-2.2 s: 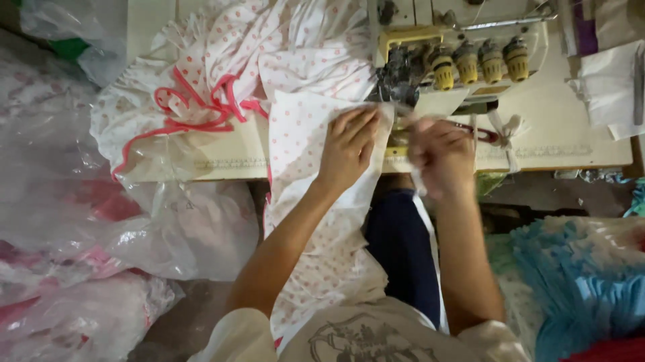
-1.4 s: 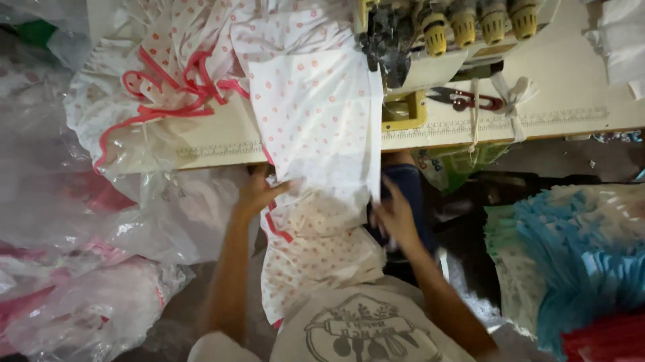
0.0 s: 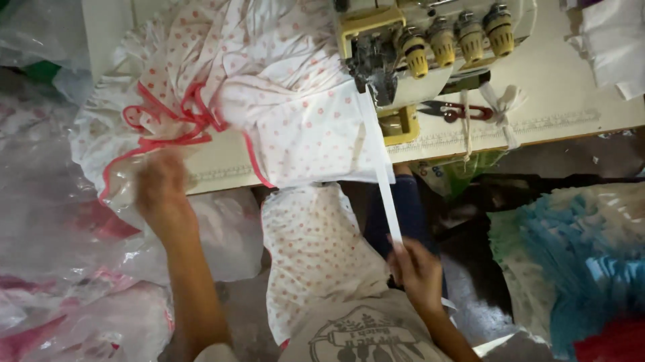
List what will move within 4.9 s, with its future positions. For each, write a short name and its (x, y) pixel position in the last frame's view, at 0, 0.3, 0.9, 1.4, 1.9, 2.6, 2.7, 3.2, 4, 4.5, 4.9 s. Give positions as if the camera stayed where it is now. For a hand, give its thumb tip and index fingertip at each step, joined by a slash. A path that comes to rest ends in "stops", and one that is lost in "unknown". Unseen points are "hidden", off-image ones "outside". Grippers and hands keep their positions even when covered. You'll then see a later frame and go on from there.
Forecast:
white elastic strip: (382, 171) (376, 140) (345, 156) (353, 106) (372, 171) (370, 186) (370, 186) (370, 186) (365, 162) (367, 164) (378, 176)
pink-dotted white garment piece: (307, 136) (313, 132) (312, 167) (279, 115) (275, 82) (236, 103) stops
pink-dotted white garment piece: hidden hidden hidden hidden hidden (324, 253) (325, 253) (273, 216) (292, 160) (312, 152) (322, 183)
left hand: (175, 170)/(174, 162) (301, 188)/(289, 175) (240, 196)/(240, 208) (205, 120)/(203, 131) (262, 58)/(234, 50) (330, 201)/(332, 196) (331, 203)/(333, 197) (222, 129)/(220, 122) (352, 120)/(354, 102) (277, 198)/(272, 197) (263, 233)/(260, 243)
right hand: (397, 240)/(390, 236) (390, 180)/(397, 169) (384, 214)/(385, 205) (370, 130)/(374, 122) (418, 250)/(417, 252) (408, 249)/(407, 237) (399, 245)/(398, 234) (333, 283)/(335, 279) (379, 211)/(368, 214) (369, 246)/(369, 228) (390, 261)/(380, 249)

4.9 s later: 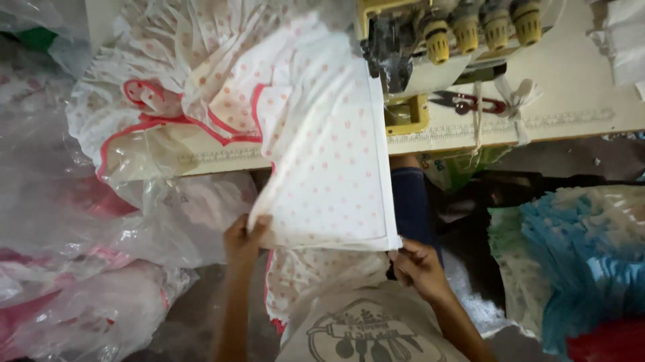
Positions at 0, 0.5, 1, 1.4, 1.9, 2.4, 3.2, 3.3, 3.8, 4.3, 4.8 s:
white elastic strip: (385, 166) (383, 136) (378, 128) (379, 129) (382, 148) (378, 104) (404, 146) (404, 146) (400, 161) (395, 144) (395, 144)
pink-dotted white garment piece: (328, 171) (307, 141) (292, 107) (310, 117) (313, 155) (290, 107) (252, 87) (244, 106) (249, 81) stops
pink-dotted white garment piece: hidden hidden hidden hidden hidden hidden hidden hidden (322, 240) (321, 233) (312, 165)
left hand: (265, 218)/(262, 228) (215, 155)/(212, 161) (169, 101)/(164, 94) (293, 177)/(271, 163) (258, 196)/(252, 200) (234, 118)/(226, 129) (216, 96)/(158, 77) (251, 138)/(213, 124) (324, 171)/(323, 163) (326, 175)/(327, 175) (302, 71)/(307, 66)
right hand: (391, 252)/(382, 240) (388, 193)/(385, 178) (384, 181)/(376, 179) (378, 181)/(384, 162) (385, 215)/(381, 207) (380, 128)/(384, 118) (453, 233)/(458, 227) (449, 226)/(455, 217) (414, 232)/(413, 223) (357, 221)/(355, 197) (353, 257)/(348, 245)

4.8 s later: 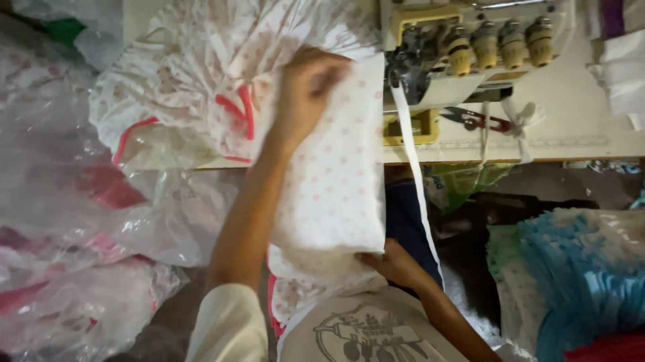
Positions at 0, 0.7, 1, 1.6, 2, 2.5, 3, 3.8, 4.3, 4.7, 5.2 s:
white elastic strip: (411, 151) (399, 146) (395, 163) (396, 169) (400, 148) (396, 118) (393, 140) (398, 134) (393, 124) (412, 159) (404, 173)
pink-dotted white garment piece: (333, 166) (328, 137) (364, 140) (346, 167) (341, 149) (341, 110) (328, 119) (328, 128) (298, 73) (286, 68) (293, 81)
left hand: (338, 76)/(344, 71) (387, 114)/(392, 97) (357, 142)/(356, 130) (268, 213)/(266, 220) (245, 171)/(241, 181) (205, 79)/(206, 80) (312, 181)/(295, 163) (240, 144)/(232, 151) (225, 55)/(207, 49) (228, 82)/(178, 49) (339, 189)/(341, 189)
right hand: (361, 261)/(356, 249) (403, 198)/(393, 204) (395, 249)/(386, 244) (397, 249)/(390, 241) (401, 208)/(398, 199) (398, 143)/(396, 138) (393, 187)/(402, 170) (400, 181)/(393, 175) (396, 156)/(384, 155) (437, 260)/(436, 257) (421, 251)/(421, 239)

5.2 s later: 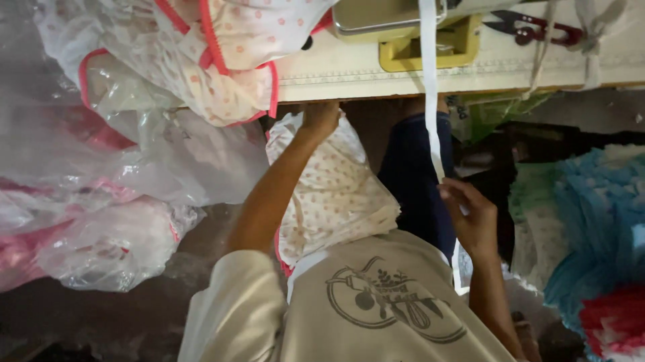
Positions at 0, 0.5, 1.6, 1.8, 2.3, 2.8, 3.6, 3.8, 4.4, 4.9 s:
white elastic strip: (430, 101) (429, 76) (410, 77) (407, 95) (403, 95) (416, 77) (411, 93) (414, 57) (422, 72) (421, 12)
pink-dotted white garment piece: (333, 186) (326, 167) (348, 101) (365, 74) (350, 92) (333, 82) (321, 33) (330, 36) (331, 74) outside
left hand: (350, 122)/(353, 122) (304, 104)/(310, 100) (407, 14)/outside (366, 58)/(350, 37) (306, 137)/(298, 147) (234, 105)/(228, 107) (238, 116)/(243, 105) (305, 113)/(291, 101) (241, 120)/(239, 128) outside/(181, 10)
right hand: (442, 193)/(444, 180) (358, 209)/(356, 173) (415, 156)/(400, 149) (411, 191)/(399, 189) (400, 182)/(395, 177) (422, 151)/(420, 134) (418, 190)/(408, 183) (412, 123)/(425, 100) (419, 147)/(409, 139) (422, 30)/(411, 27)

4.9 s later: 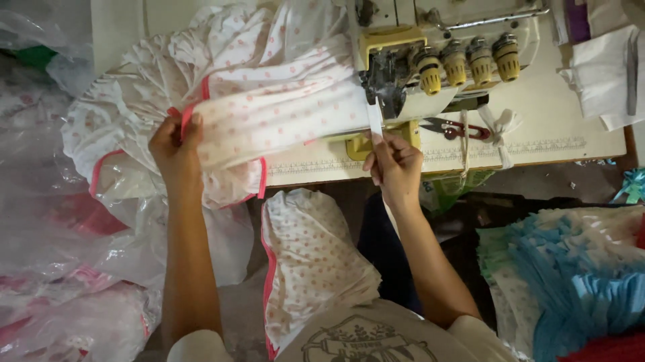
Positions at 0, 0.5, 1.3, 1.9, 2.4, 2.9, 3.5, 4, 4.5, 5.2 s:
white elastic strip: (375, 121) (383, 152) (437, 134) (417, 144) (387, 158) (387, 158) (387, 158) (387, 158) (397, 167) (372, 174)
pink-dotted white garment piece: (277, 119) (281, 92) (284, 140) (284, 140) (284, 140) (284, 140) (298, 102) (308, 98) stops
pink-dotted white garment piece: hidden hidden hidden hidden hidden (303, 259) (321, 257) (302, 201) (317, 175) (321, 164)
bunch of dotted garments with pink trim: (161, 96) (125, 123) (50, 212) (40, 209) (40, 209) hidden hidden hidden hidden hidden
left hand: (197, 117)/(195, 127) (206, 120)/(153, 97) (29, 256)/(8, 275) (41, 173)/(21, 169) (64, 186)/(32, 202) (278, 224)/(274, 225) (337, 203)/(338, 185) (279, 110)/(282, 98) (358, 129)/(367, 111) (289, 173)/(276, 187)
right hand: (375, 138)/(366, 135) (383, 213)/(377, 205) (454, 265)/(468, 279) unknown

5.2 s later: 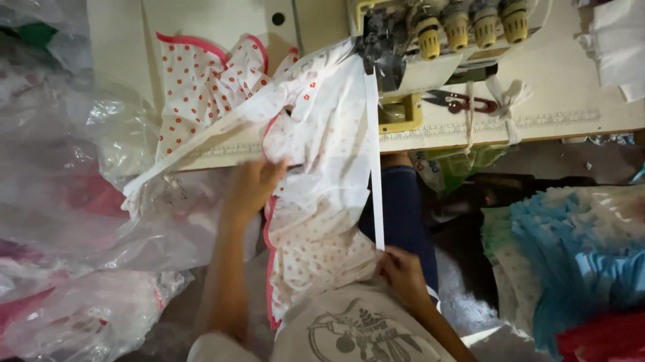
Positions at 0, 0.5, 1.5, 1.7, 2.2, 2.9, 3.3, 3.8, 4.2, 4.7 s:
white elastic strip: (375, 161) (380, 161) (375, 119) (382, 151) (374, 153) (371, 103) (372, 120) (371, 156) (382, 156) (382, 156)
pink-dotted white garment piece: (322, 151) (328, 173) (295, 108) (302, 112) (319, 158) (301, 111) (288, 70) (263, 100) stops
pink-dotted white garment piece: hidden hidden hidden hidden hidden hidden hidden (317, 242) (318, 243) (276, 195)
left hand: (290, 160)/(278, 173) (280, 204)/(279, 206) (168, 81)/(160, 77) (245, 180)/(242, 167) (264, 206)/(251, 223) (220, 120)/(218, 129) (218, 74)/(215, 76) (329, 190)/(331, 191) (332, 181)/(332, 180) (237, 94)/(235, 88)
right hand: (380, 250)/(374, 242) (381, 246)/(383, 256) (380, 160)/(373, 157) (394, 238)/(386, 235) (380, 230)/(378, 227) (377, 136)/(381, 127) (385, 176)/(385, 176) (427, 224)/(423, 229) (444, 227)/(445, 220) (333, 256)/(344, 251)

